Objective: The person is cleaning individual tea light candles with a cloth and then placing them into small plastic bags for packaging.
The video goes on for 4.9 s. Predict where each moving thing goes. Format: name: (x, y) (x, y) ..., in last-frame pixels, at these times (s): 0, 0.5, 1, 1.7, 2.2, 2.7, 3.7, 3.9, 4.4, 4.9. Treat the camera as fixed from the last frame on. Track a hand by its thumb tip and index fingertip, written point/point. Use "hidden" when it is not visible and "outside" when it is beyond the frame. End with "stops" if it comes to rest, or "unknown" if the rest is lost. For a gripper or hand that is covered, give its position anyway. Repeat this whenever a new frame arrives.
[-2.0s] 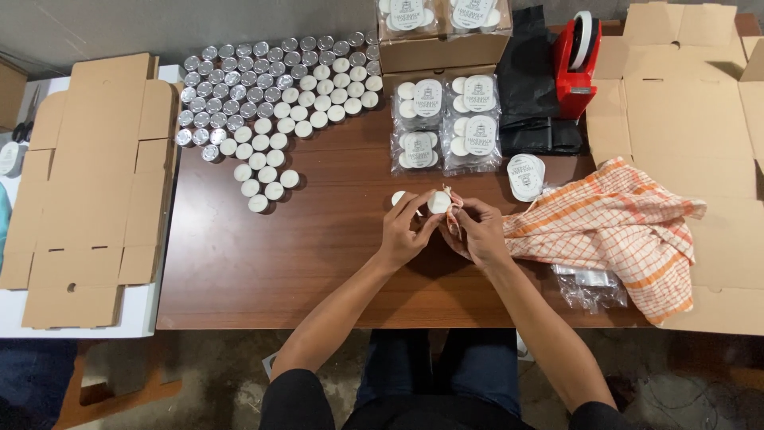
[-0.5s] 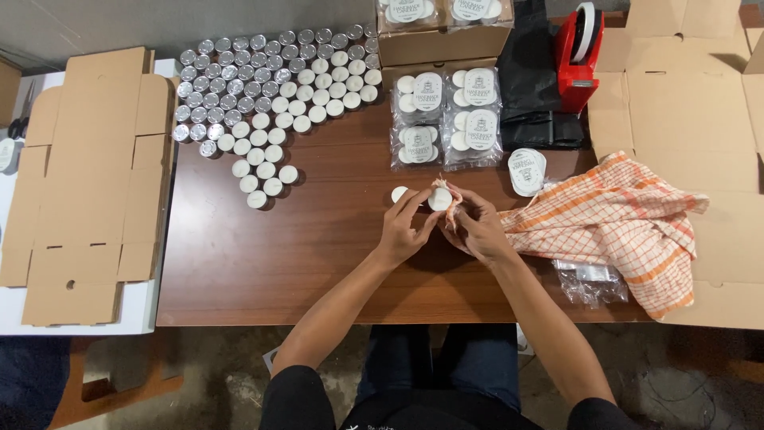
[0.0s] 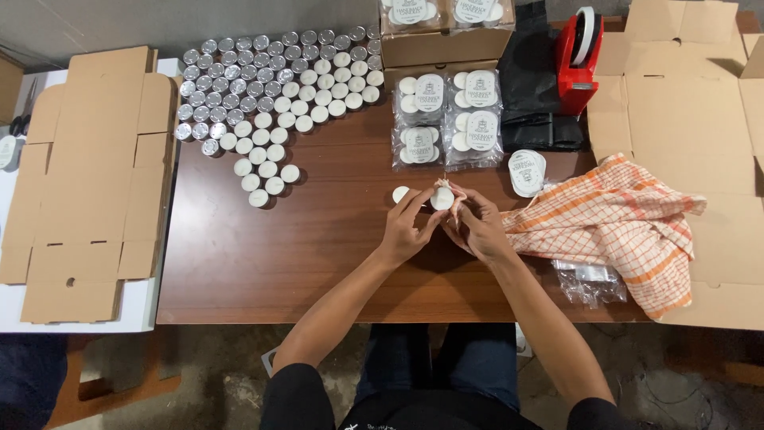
orange and white checked cloth: (615, 226) (617, 228) (616, 228) (628, 231) (646, 226) (678, 227) (763, 229) stops
white tea light candle: (442, 198) (440, 193) (377, 184) stops
left hand: (444, 209)/(435, 191) (443, 205)/(434, 182) (378, 194)/(375, 177) (379, 179)/(374, 167) (359, 156)/(363, 168) (360, 167)/(365, 168) (403, 190)/(401, 200) (407, 192)/(402, 206) stops
right hand: (455, 203)/(451, 187) (458, 202)/(453, 190) (537, 182)/(537, 171) (548, 196)/(545, 182) (590, 227)/(607, 220) unknown

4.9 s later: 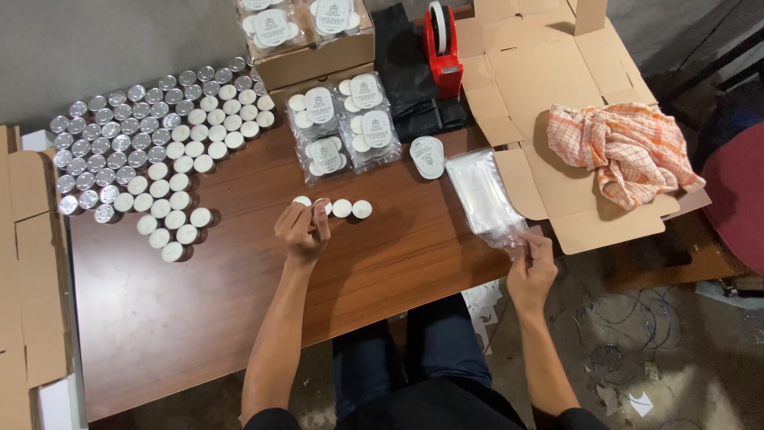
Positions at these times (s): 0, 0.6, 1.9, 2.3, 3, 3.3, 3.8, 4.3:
white tea light candle: (362, 209) (362, 209) (362, 209) (362, 209) (362, 209) (362, 209) (389, 187) (383, 197)
small clear plastic bag: (492, 205) (492, 203) (571, 249) (465, 218) (327, 201) (297, 197) (343, 212) (345, 214)
left hand: (321, 200)/(324, 216) (367, 228)/(373, 234) (518, 270)/(503, 213) (422, 250)/(434, 199) (318, 198)/(322, 188) (297, 196)/(294, 188) (328, 213)/(327, 212) (337, 214)/(336, 214)
right hand: (521, 244)/(519, 235) (521, 241)/(521, 240) (651, 262)/(651, 266) (491, 194)/(495, 191) (361, 179)/(369, 173) (364, 208)/(364, 187) (381, 203)/(391, 179) (375, 212)/(382, 188)

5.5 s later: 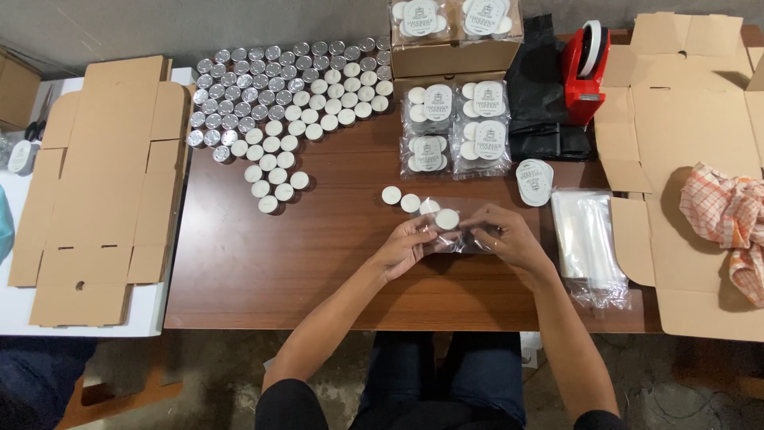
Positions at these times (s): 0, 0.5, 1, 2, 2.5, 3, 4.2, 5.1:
white tea light candle: (429, 208) (429, 208) (446, 203) (486, 191) (456, 225) (445, 226) (441, 236) (438, 239)
white tea light candle: (446, 219) (437, 215) (432, 211) (402, 190) (437, 211) (432, 209) (439, 212) (437, 215)
small clear plastic bag: (454, 227) (454, 232) (449, 230) (430, 201) (460, 227) stops
left hand: (437, 234)/(446, 212) (439, 236)/(447, 215) (424, 209)/(435, 203) (392, 193)/(403, 183) (428, 216)/(435, 204) (426, 217)/(434, 204) (427, 221)/(436, 207) (428, 228)/(434, 208)
right hand: (469, 232)/(460, 225) (477, 233)/(453, 226) (479, 234)/(448, 220) (480, 206)/(491, 188) (464, 236)/(460, 211) (465, 229)/(459, 222) (474, 231)/(454, 228) (477, 236)/(450, 234)

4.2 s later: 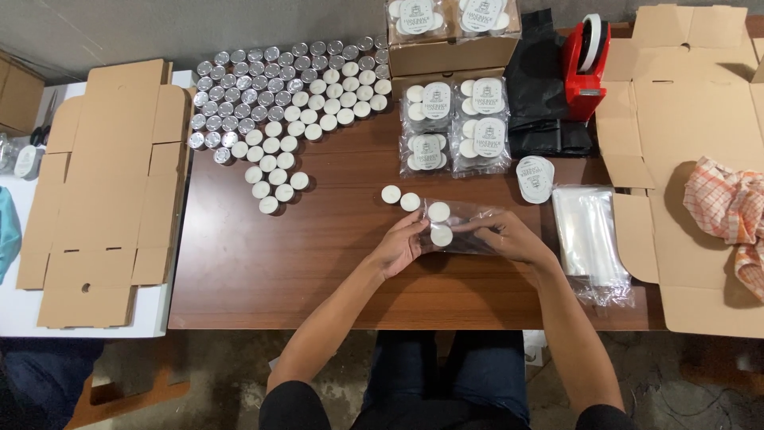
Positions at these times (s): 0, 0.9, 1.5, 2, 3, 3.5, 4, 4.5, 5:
white tea light candle: (390, 193) (390, 193) (390, 193) (390, 193) (390, 193) (390, 193) (390, 193) (390, 193) (460, 165)
white tea light candle: (409, 202) (409, 202) (411, 203) (412, 204) (458, 211) (443, 207) (427, 199) (358, 167) (397, 183)
white tea light candle: (441, 235) (438, 238) (408, 216) (382, 200) (425, 233) (428, 234) (415, 227) (358, 196) (388, 212)
white tea light candle: (438, 211) (436, 214) (404, 193) (372, 181) (420, 209) (420, 213) (405, 208) (341, 182) (379, 193)
small clear plastic bag: (461, 227) (459, 228) (430, 201) (401, 181) (447, 215) (448, 216) (439, 206) (362, 170) (405, 188)
left hand: (427, 221)/(436, 206) (428, 228)/(433, 207) (402, 205)/(400, 187) (375, 188)/(374, 171) (419, 223)/(425, 210) (427, 225)/(430, 215) (410, 207)/(417, 202) (340, 180)/(351, 172) (378, 191)/(389, 186)
right hand: (474, 230)/(453, 227) (476, 235)/(449, 233) (499, 208)/(486, 199) (411, 218)/(421, 191) (462, 223)/(454, 197) (453, 221)/(453, 201) (476, 188)/(466, 180) (400, 213)/(408, 188) (455, 183)/(463, 162)

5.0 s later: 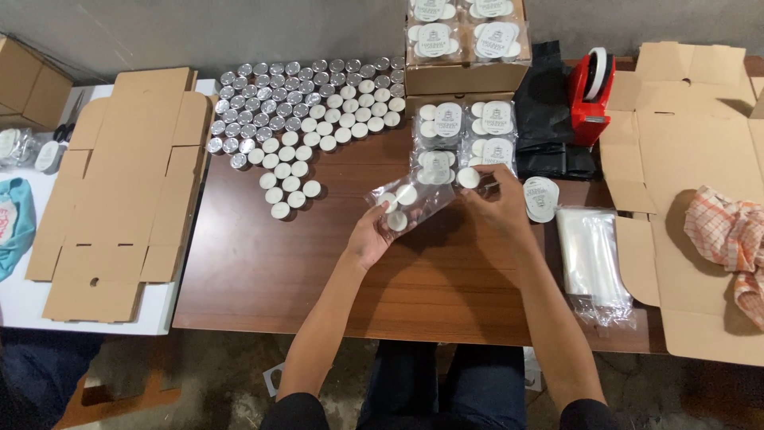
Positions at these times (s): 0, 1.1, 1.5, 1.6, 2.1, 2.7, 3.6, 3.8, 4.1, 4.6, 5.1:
white tea light candle: (468, 178) (454, 223) (447, 226) (443, 226) (432, 212) (462, 222) (470, 229) stops
white tea light candle: (406, 193) (435, 213) (433, 210) (432, 209) (415, 198) (439, 220) (450, 229) stops
white tea light candle: (396, 220) (422, 240) (423, 238) (423, 238) (418, 230) (463, 236) hidden hidden hidden (470, 251) (468, 249)
white tea light candle: (388, 202) (413, 219) (414, 218) (413, 218) (402, 214) (443, 236) hidden hidden hidden (450, 250) (448, 248)
small clear plastic bag: (413, 198) (438, 222) (437, 220) (438, 219) (425, 205) (454, 219) (461, 227) (462, 226) (461, 228) (458, 237) (458, 231)
left hand: (387, 200)/(398, 196) (422, 228)/(426, 217) (422, 229)/(425, 217) (421, 228)/(424, 215) (416, 218)/(418, 202) (433, 225)/(431, 201) (443, 229)/(443, 221) (440, 226)/(438, 219) (441, 224)/(442, 217) (438, 220)/(442, 219) (435, 220)/(449, 211)
right hand: (462, 195)/(470, 176) (465, 230)/(452, 216) (464, 223)/(455, 214) (465, 220)/(452, 216) (475, 202)/(473, 179) (468, 210)/(468, 206) (478, 220)/(473, 215) (479, 221)/(476, 216) (480, 222)/(476, 218) (516, 206)/(520, 205) (542, 210)/(565, 195)

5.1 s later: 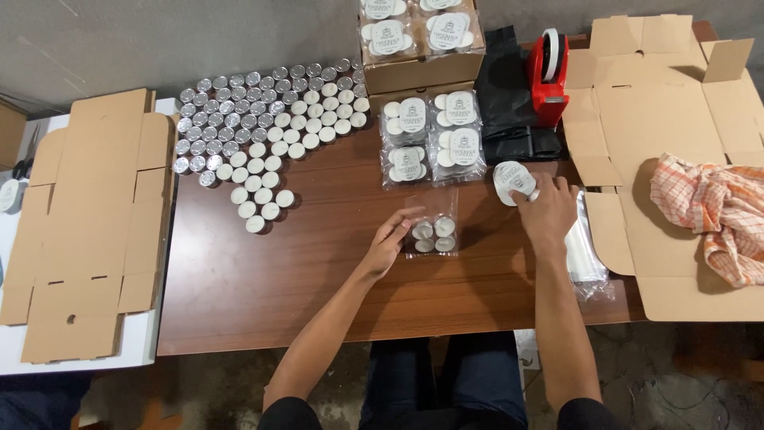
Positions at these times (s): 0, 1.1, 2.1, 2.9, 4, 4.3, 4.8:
white printed label card: (517, 182) (450, 174) (429, 226) (431, 239) (430, 233) (429, 235) (435, 233)
left hand: (408, 218)/(422, 207) (408, 219)/(422, 213) (420, 240)/(423, 215) (421, 241)/(424, 216) (416, 233)/(421, 210) (410, 226)/(419, 212) (408, 222)/(412, 219)
right hand: (513, 196)/(533, 179) (467, 161)/(458, 148) (428, 213)/(423, 206) (430, 222)/(428, 223) (455, 194)/(456, 178) (439, 224)/(440, 210) (449, 218)/(452, 216)

